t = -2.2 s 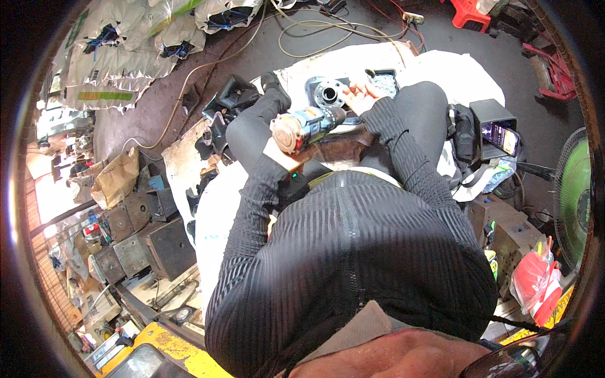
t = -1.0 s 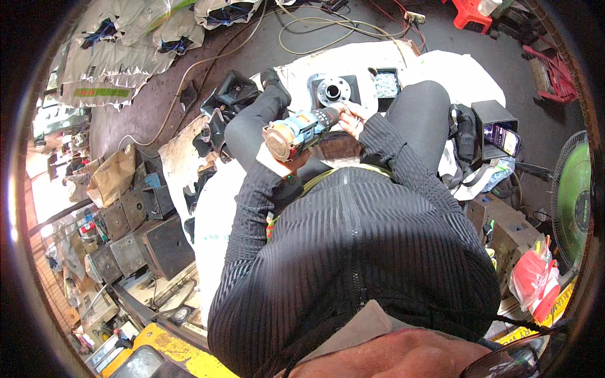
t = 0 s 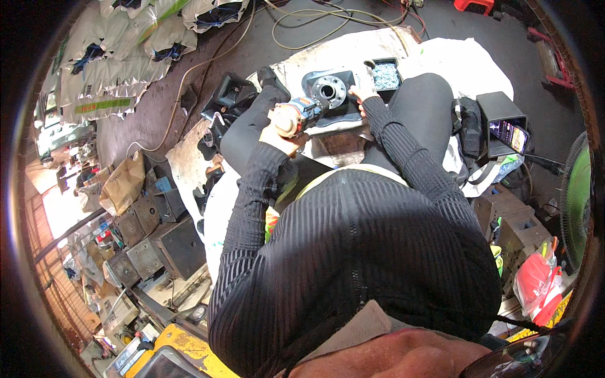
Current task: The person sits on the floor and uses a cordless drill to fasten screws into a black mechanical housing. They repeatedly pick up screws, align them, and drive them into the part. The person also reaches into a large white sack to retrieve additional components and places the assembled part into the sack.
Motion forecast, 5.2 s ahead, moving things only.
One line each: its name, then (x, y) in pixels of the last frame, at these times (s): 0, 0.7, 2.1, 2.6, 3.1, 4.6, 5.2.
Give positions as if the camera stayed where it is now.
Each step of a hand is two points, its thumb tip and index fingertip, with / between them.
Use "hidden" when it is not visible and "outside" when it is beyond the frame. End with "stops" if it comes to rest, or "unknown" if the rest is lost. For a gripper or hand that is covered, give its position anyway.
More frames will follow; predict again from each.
blue and red cordless drill: (297, 114) (324, 87) (298, 131) (304, 146) (288, 137) (280, 125) (287, 104)
left hand: (305, 137)/(301, 113) (311, 105)/(313, 91) (308, 149)/(303, 129) (313, 169)/(309, 142) (298, 157)/(292, 130) (293, 149)/(282, 126) (295, 125)/(293, 109)
right hand: (350, 89)/(351, 95) (339, 95)/(342, 99) (358, 89)/(350, 89) (360, 80)/(342, 85) (337, 108)/(332, 110) (346, 110)/(345, 115) (338, 94)/(342, 100)

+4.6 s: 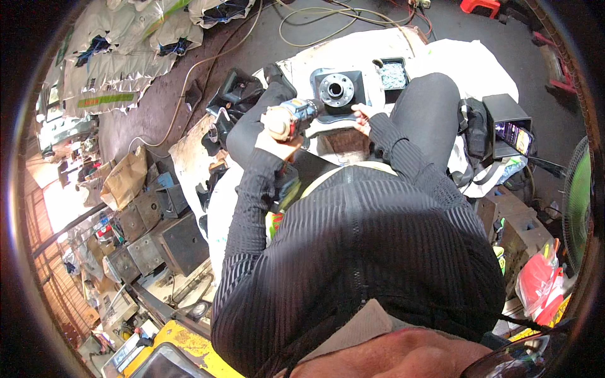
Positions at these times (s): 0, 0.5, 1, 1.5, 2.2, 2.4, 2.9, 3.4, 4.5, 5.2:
blue and red cordless drill: (288, 117) (295, 97) (297, 107) (294, 105) (313, 135) (313, 136) (326, 140) (307, 88) (317, 81) (317, 180)
left hand: (301, 141)/(289, 119) (303, 117)/(301, 102) (300, 122)/(300, 109) (305, 123)/(300, 109) (324, 157)/(321, 130) (324, 152)/(329, 127) (323, 150)/(325, 127) (313, 105)/(312, 88) (316, 98)/(315, 86) (316, 198)/(304, 167)
right hand: (353, 106)/(352, 110) (345, 89)/(348, 96) (346, 93)/(349, 99) (344, 89)/(349, 90) (359, 99)/(357, 98) (357, 101)/(355, 101) (354, 103)/(354, 103) (351, 87)/(356, 87) (341, 97)/(346, 103) (344, 82)/(349, 84)

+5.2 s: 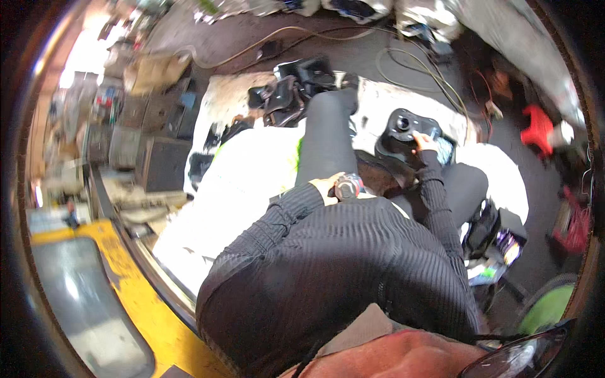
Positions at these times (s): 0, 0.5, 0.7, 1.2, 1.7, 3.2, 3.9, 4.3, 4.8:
blue and red cordless drill: (347, 187) (309, 189) stops
black horn housing with round flange: (406, 135) (307, 73) (264, 111) (254, 140) (254, 140) hidden hidden hidden hidden
white woven sack with green and red print: (248, 180) (244, 203) (247, 199) (253, 205) (264, 195) (258, 167) (245, 174) (201, 144) (244, 137)
left hand: (336, 201)/(343, 170) (198, 244)/(206, 251) (209, 237)/(212, 235) (236, 188)/(233, 171) (231, 212)/(229, 211) (195, 154)/(201, 148) (240, 195)/(228, 186) (158, 203)/(150, 206) (265, 185)/(256, 173)
right hand: (413, 130)/(413, 135) (315, 72)/(322, 67) (280, 108)/(286, 105) (253, 207)/(268, 188) (264, 196)/(273, 180) (298, 125)/(292, 129) (286, 93)/(283, 98) (229, 56)/(225, 61) (294, 77)/(298, 76)

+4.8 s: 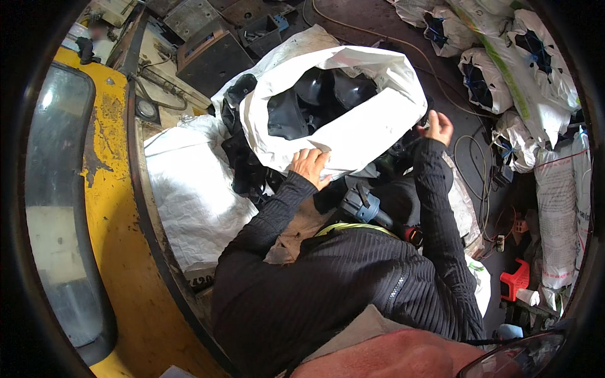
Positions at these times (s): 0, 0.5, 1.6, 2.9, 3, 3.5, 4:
white woven sack with green and red print: (331, 109) (322, 106) (326, 112) (325, 111) (330, 112) (316, 119) (316, 119)
left hand: (325, 171)/(329, 156) (361, 161)/(361, 152) (282, 92)/(251, 66) (248, 83)/(241, 75) (253, 85)/(238, 74) (335, 133)/(323, 120) (308, 37)/(298, 33)
right hand: (430, 114)/(431, 115) (377, 103)/(386, 106) (380, 109)/(390, 88) (331, 194)/(329, 183) (337, 192)/(336, 172) (411, 185)/(411, 178) (441, 250)/(443, 241)

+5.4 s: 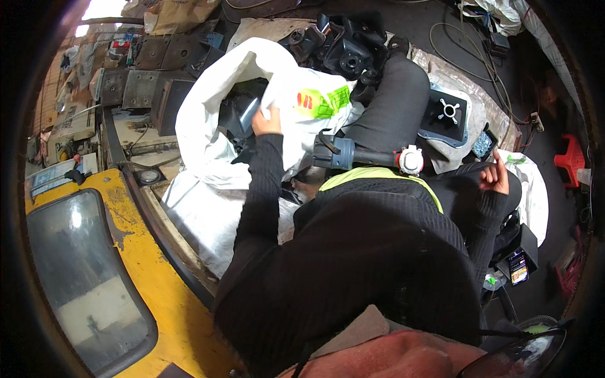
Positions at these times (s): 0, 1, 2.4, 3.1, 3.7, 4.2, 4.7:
white woven sack with green and red print: (260, 109) (252, 118) (267, 84) stops
round black flange adapter: hidden hidden hidden hidden (482, 161) (444, 110) (444, 109)
left hand: (276, 106)/(271, 103) (284, 88)/(277, 72) (437, 113)/(439, 111) (435, 123)/(440, 134) (462, 120)/(455, 131) (439, 102)/(437, 95) (443, 94)/(442, 82)
right hand: (502, 160)/(493, 151) (514, 159)/(509, 146) (435, 257)/(434, 258) (427, 258)/(433, 266) (490, 195)/(498, 182) (462, 158)/(460, 148) (463, 156)/(460, 147)

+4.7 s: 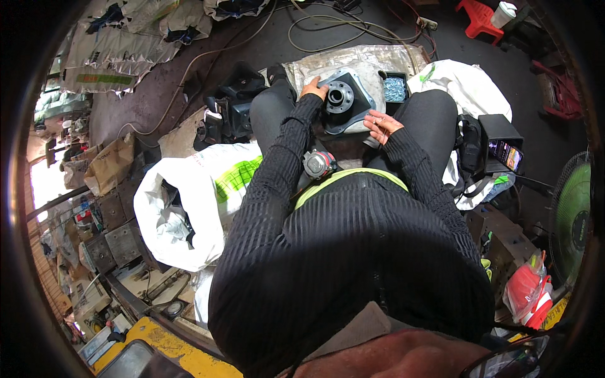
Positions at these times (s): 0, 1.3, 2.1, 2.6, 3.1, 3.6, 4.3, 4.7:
blue and red cordless drill: (318, 165) (300, 146) (284, 105) (291, 94) (287, 91) (290, 89) (302, 92) (304, 89)
left hand: (325, 86)/(318, 77) (313, 167)/(309, 133) (302, 125)/(286, 104) (305, 113)/(294, 93) (305, 107)/(296, 91) (306, 108)/(299, 89) (307, 109)/(308, 88) (314, 110)/(307, 94)
right hand: (377, 119)/(371, 114) (361, 110)/(355, 111) (362, 102)/(361, 107) (345, 91)/(346, 97) (341, 88)/(342, 95) (342, 90)/(344, 97) stops

